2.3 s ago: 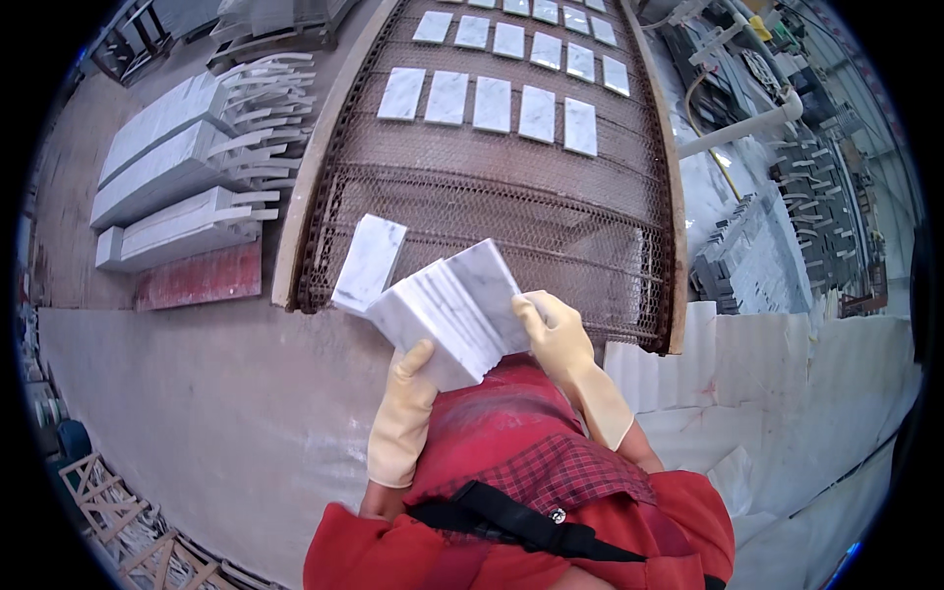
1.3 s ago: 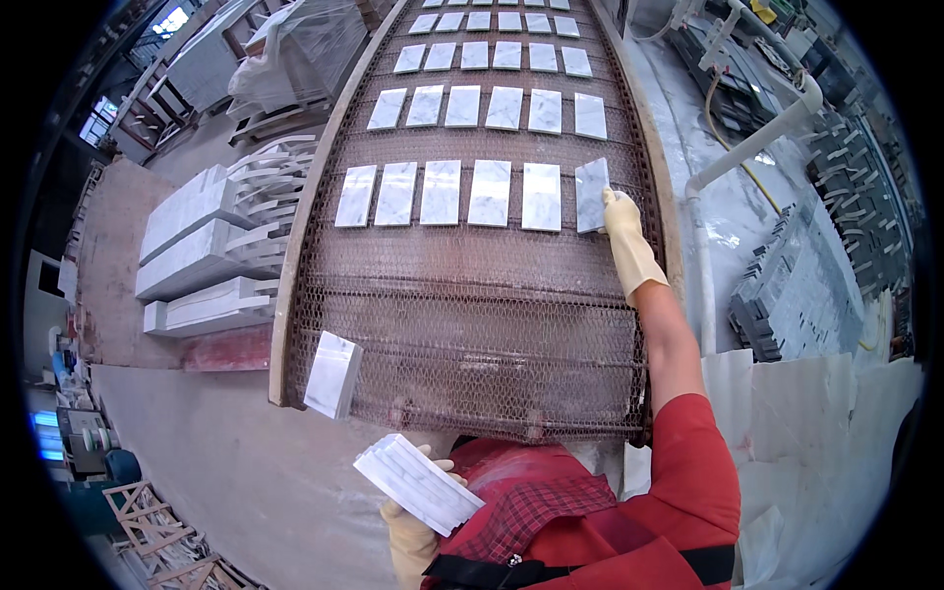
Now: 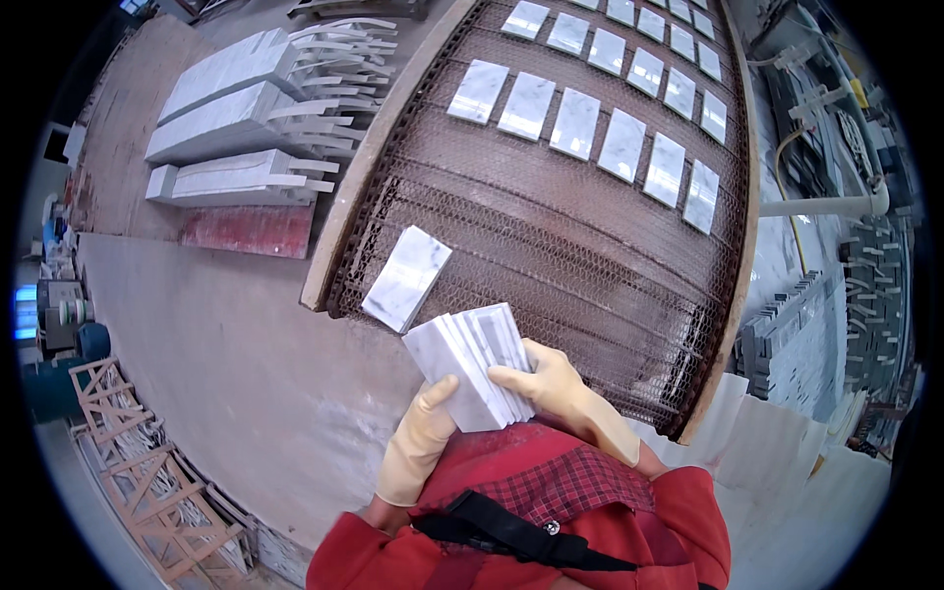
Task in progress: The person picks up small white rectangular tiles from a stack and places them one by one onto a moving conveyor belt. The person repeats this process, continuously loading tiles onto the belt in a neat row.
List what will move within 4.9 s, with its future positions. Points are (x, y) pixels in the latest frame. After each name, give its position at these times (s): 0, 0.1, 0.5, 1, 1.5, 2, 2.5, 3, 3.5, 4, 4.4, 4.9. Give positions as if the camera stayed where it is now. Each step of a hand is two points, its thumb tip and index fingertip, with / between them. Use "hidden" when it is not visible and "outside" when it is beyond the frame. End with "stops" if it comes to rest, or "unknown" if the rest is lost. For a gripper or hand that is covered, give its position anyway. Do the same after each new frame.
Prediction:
stack of white marble tiles: (468, 366) (464, 360) (401, 365) (400, 368) (405, 374) (410, 381) (424, 381) (439, 385) (480, 369) (503, 363) (483, 384) (496, 385)
white marble tile: hidden hidden (508, 250) (492, 217) stops
white marble tile: hidden hidden hidden hidden hidden hidden hidden hidden hidden (601, 328) (636, 276) (638, 277)
left hand: (449, 375)/(479, 351) (440, 367)/(472, 348) (397, 372)/(420, 349) (386, 377)/(420, 355) (393, 381)/(422, 360) (396, 389)/(428, 366) (410, 392)/(443, 368) (426, 400)/(457, 367) (475, 396)/(503, 345) (497, 359)/(509, 337) (473, 376)/(491, 363) (485, 379)/(503, 364)
right hand: (491, 371)/(498, 359) (497, 358)/(502, 348) (513, 241)/(512, 244) (496, 207)/(500, 214) (500, 208)/(506, 216) (537, 221)/(540, 228) (554, 225)/(553, 233) (600, 245)/(599, 251) (513, 377)/(507, 372) (611, 322)/(592, 321) (644, 266)/(629, 278) (678, 284)/(666, 299)

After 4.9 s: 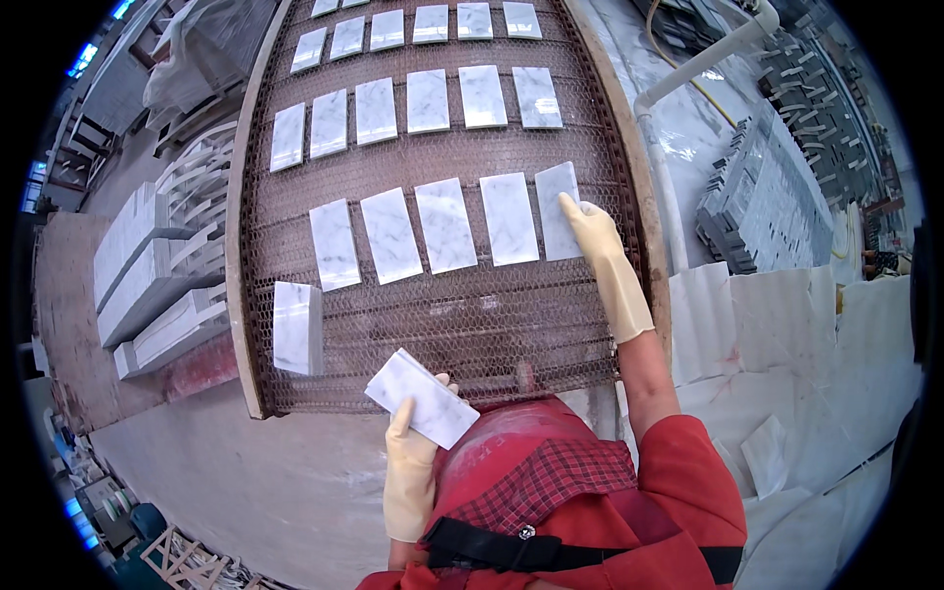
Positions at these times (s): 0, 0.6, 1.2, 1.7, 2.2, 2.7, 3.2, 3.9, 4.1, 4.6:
stack of white marble tiles: (422, 398) (440, 398) (429, 370) hidden hidden hidden hidden hidden hidden hidden
stack of white marble tiles: (297, 327) (297, 327) (297, 327) (297, 327) (303, 310) (298, 321) (296, 333) (300, 315) (277, 276) (285, 235)
small stack of white marble tiles: hidden hidden hidden hidden hidden hidden (418, 360) (463, 394) (471, 395) (476, 397)
left hand: (400, 398)/(424, 375) (425, 399)/(450, 367) (375, 380)/(371, 364) (349, 394)/(339, 378) (326, 326)/(286, 291) (309, 329)/(259, 295) (425, 386)/(391, 336) (325, 319)/(277, 284) (305, 278)/(256, 247) (309, 234)/(267, 205)
right hand: (560, 197)/(564, 221) (469, 383)/(465, 385) (428, 368)/(427, 370) (456, 369)/(458, 368) (504, 362)/(507, 343) (451, 390)/(446, 369) (409, 368)/(413, 346) (467, 382)/(467, 365) (476, 386)/(476, 370) (485, 391)/(485, 374)

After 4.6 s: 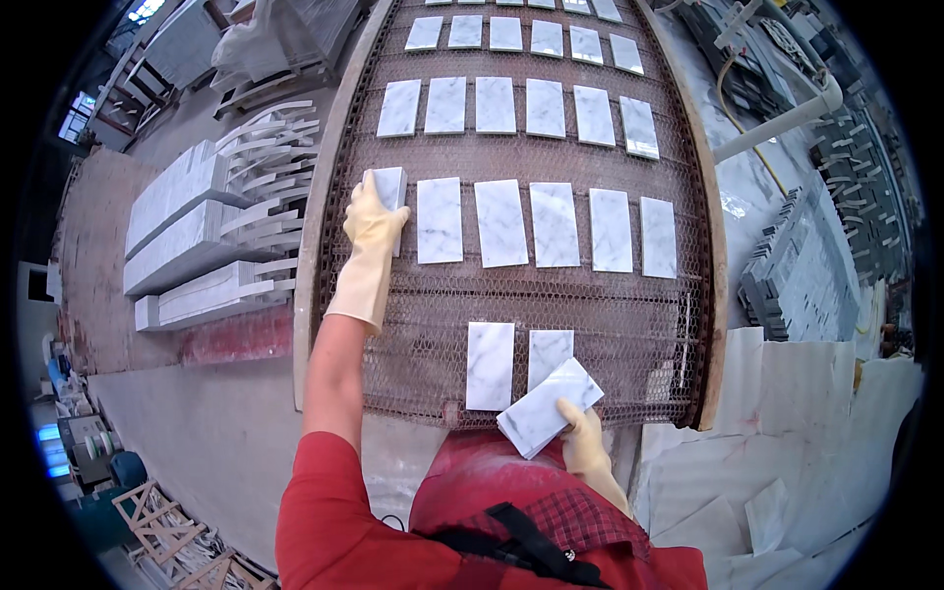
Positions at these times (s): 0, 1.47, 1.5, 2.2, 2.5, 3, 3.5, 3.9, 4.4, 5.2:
stack of white marble tiles: (383, 204) (425, 352) (425, 354) hidden hidden hidden hidden hidden hidden hidden
small stack of white marble tiles: (549, 407) (554, 410) (554, 411) (550, 423) (551, 424) (550, 424) (548, 429) stops
left hand: (403, 211)/(365, 172) (449, 359)/(417, 314) (450, 360)/(418, 317) (389, 347)/(361, 321) (450, 367)/(427, 336) (455, 354)/(430, 324) (467, 243)/(448, 215) (450, 233)/(433, 205) (401, 229)/(389, 207) (522, 236)/(517, 211)
right hand: (563, 400)/(558, 386) (564, 401)/(558, 389) (564, 401)/(558, 389) (561, 412)/(557, 396) (561, 414)/(557, 397) (560, 416)/(557, 398) (558, 424)/(558, 406) (559, 423)/(559, 403) (555, 426)/(553, 408) (562, 428)/(557, 412)

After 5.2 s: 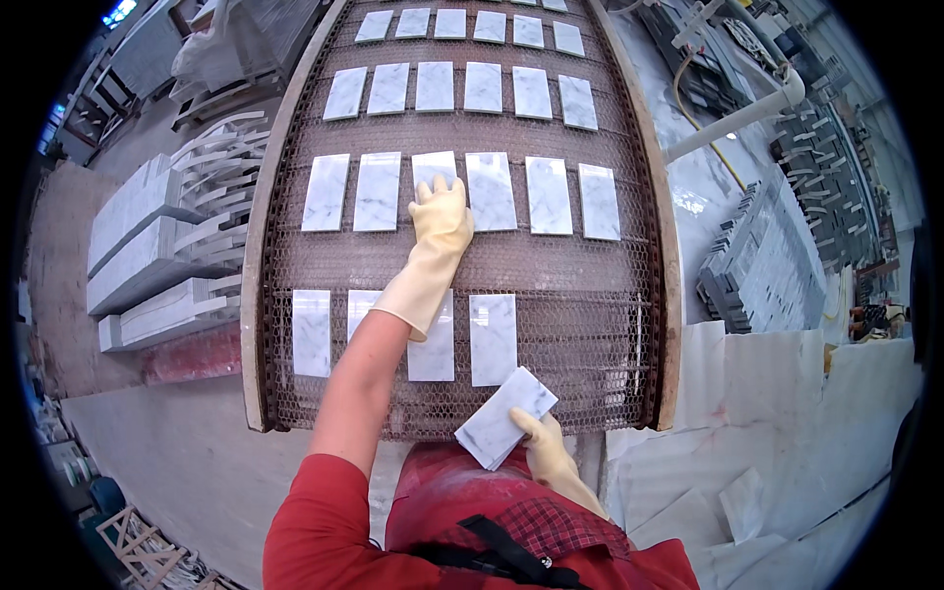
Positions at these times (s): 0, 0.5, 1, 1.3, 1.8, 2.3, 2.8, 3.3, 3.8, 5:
white marble tile: (493, 339) (493, 339) (493, 339) (493, 339) (493, 339) (493, 339) (493, 339) (493, 339) (493, 339) (492, 315)
small stack of white marble tiles: (506, 417) (525, 412) (518, 416) (509, 416) (549, 376) (543, 331) (542, 330) (543, 327) hidden hidden
white marble tile: hidden hidden hidden hidden (498, 397) (459, 423) (473, 431) (481, 434) (482, 433) (410, 464)
left hand: (460, 213)/(454, 189) (449, 212)/(450, 183) (500, 409)/(498, 387) (485, 413)/(492, 393) (471, 389)/(471, 376) (432, 419)/(435, 404) (446, 425)/(450, 411) (452, 428)/(452, 415) (455, 430)/(452, 414) (398, 453)/(392, 442)
right hand: (515, 408)/(510, 394) (537, 404)/(530, 390) (529, 407)/(518, 390) (515, 404)/(506, 392) (559, 356)/(548, 351) (550, 307)/(547, 315) (550, 307)/(547, 312) (560, 302)/(554, 307) (616, 300)/(616, 301) (491, 362)/(478, 315)

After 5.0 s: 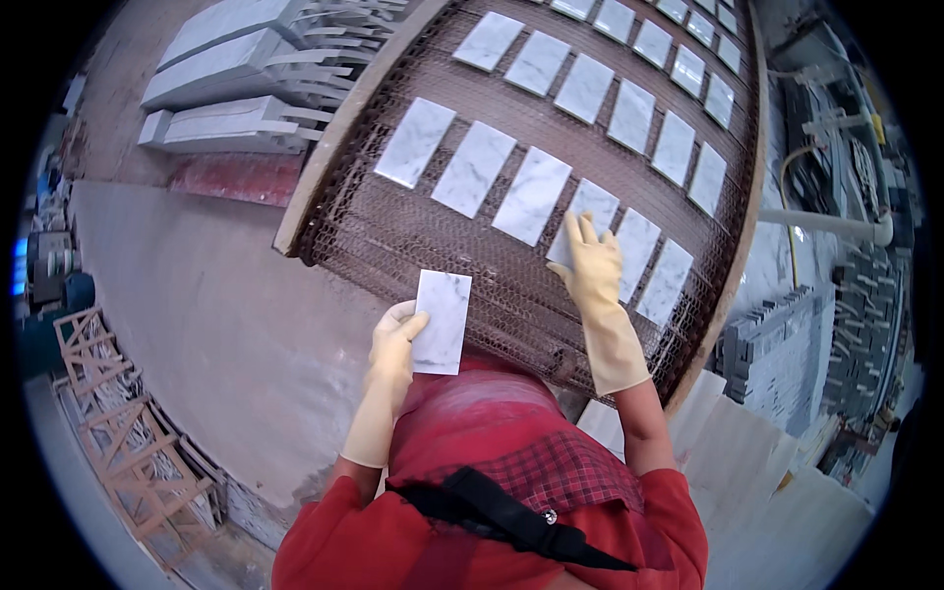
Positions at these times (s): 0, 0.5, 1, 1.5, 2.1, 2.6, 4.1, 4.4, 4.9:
white marble tile: (440, 322) (358, 265) (338, 269) (338, 274) (366, 252) (392, 239) hidden hidden hidden
left hand: (424, 312)/(421, 300) (350, 256)/(346, 244) (338, 299)/(329, 280) (346, 387)/(341, 369) (262, 376)/(257, 360) (230, 364)/(229, 351) (150, 251)/(151, 243) (148, 216)/(148, 206) (164, 139)/(160, 129)
right hand: (558, 267)/(573, 215) (563, 261)/(581, 223) (452, 318)/(448, 281) (379, 398)/(360, 376) (369, 223)/(395, 192) (396, 210)/(419, 189) (222, 273)/(239, 271) (210, 241)/(226, 242) (190, 223)/(203, 230)

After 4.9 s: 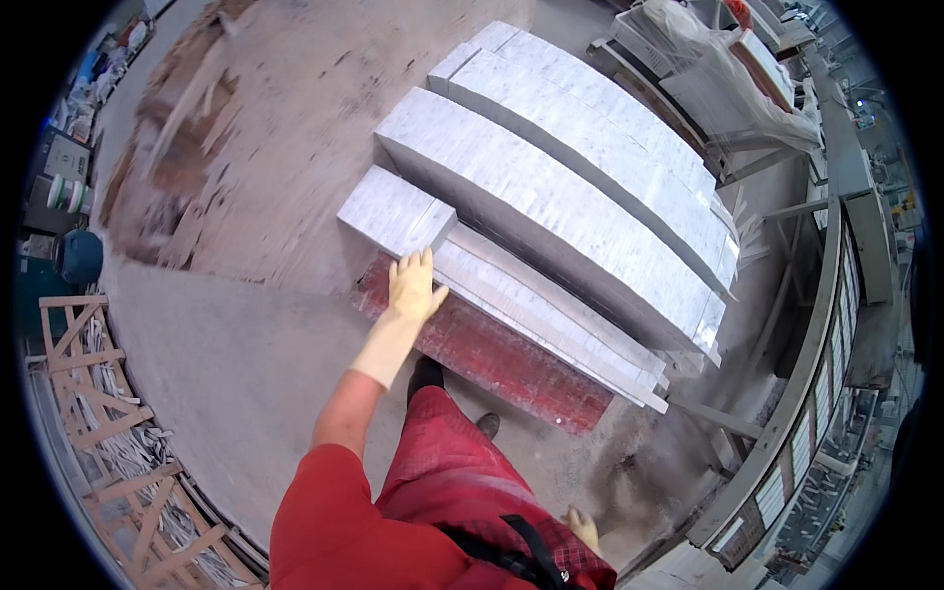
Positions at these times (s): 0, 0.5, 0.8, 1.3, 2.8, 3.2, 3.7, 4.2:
thick stack of white marble tiles: (428, 229) (414, 231) (423, 247) (433, 248) (578, 589) outside outside outside
left hand: (444, 291)/(427, 251) (448, 226)/(443, 208) (459, 246)/(463, 229) (441, 268)/(437, 217) outside/(599, 583) outside outside outside
right hand: (568, 508)/(567, 506) (533, 466)/(535, 458) (526, 467)/(530, 462) (507, 460)/(509, 457) outside/(571, 587) outside outside outside

